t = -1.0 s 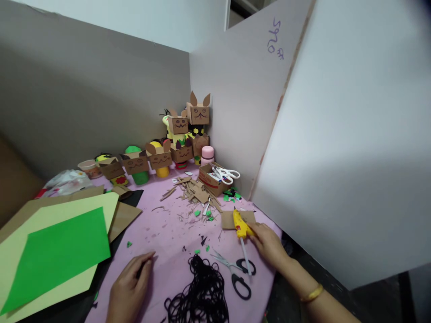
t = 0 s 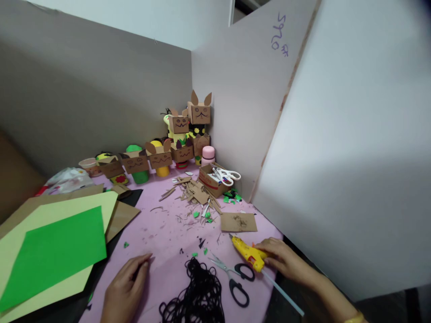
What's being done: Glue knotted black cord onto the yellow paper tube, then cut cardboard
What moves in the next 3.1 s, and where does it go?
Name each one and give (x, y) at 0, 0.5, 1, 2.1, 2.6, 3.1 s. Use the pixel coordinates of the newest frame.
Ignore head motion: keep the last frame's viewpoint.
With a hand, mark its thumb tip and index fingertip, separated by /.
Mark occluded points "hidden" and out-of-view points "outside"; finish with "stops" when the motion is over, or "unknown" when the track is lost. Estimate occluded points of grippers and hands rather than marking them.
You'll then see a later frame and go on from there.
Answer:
yellow hot glue gun: (250, 254) (253, 234) (253, 229) (248, 224) stops
small rectangular cardboard mat: (239, 223) (239, 223) (234, 222) (235, 212) stops
bundle of black cord: (195, 296) (195, 296) (195, 296) (195, 296) outside (193, 266)
left hand: (149, 265)/(151, 259) (151, 258)/(152, 251) (229, 229)/(228, 236) (180, 227)/(183, 240) (147, 267)/(150, 280) (145, 269)/(147, 282)
right hand: (263, 259)/(253, 251) (263, 243)/(256, 232) (263, 240)/(257, 229) (260, 233)/(253, 222) outside/(184, 286) (195, 246)/(194, 239)

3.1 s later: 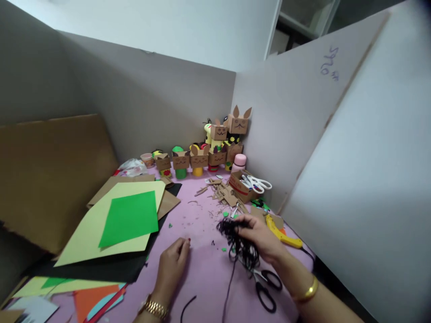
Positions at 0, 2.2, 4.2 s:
bundle of black cord: (239, 242) (239, 176) (238, 180)
black-handled scissors: (261, 282) (261, 282) (241, 178)
right hand: (235, 231)/(234, 225) (237, 174)/(238, 171) (240, 183)/(242, 180)

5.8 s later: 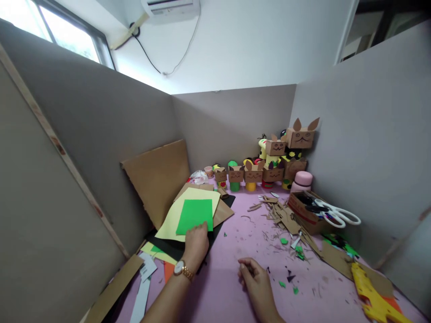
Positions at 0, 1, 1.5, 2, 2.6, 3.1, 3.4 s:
green and pale yellow paper sheets: (195, 216) (230, 275) (246, 287) (241, 282) (242, 273) (219, 256) (203, 244)
stack of brown cardboard pieces: (223, 211) (223, 211) (223, 211) (201, 207) (196, 202) (192, 198) (193, 200)
right hand: (241, 262)/(237, 262) (243, 274)/(240, 264) (267, 294)/(262, 284) (263, 292)/(258, 277) (260, 277)/(251, 273) (232, 255)/(225, 252) (212, 235)/(210, 234)

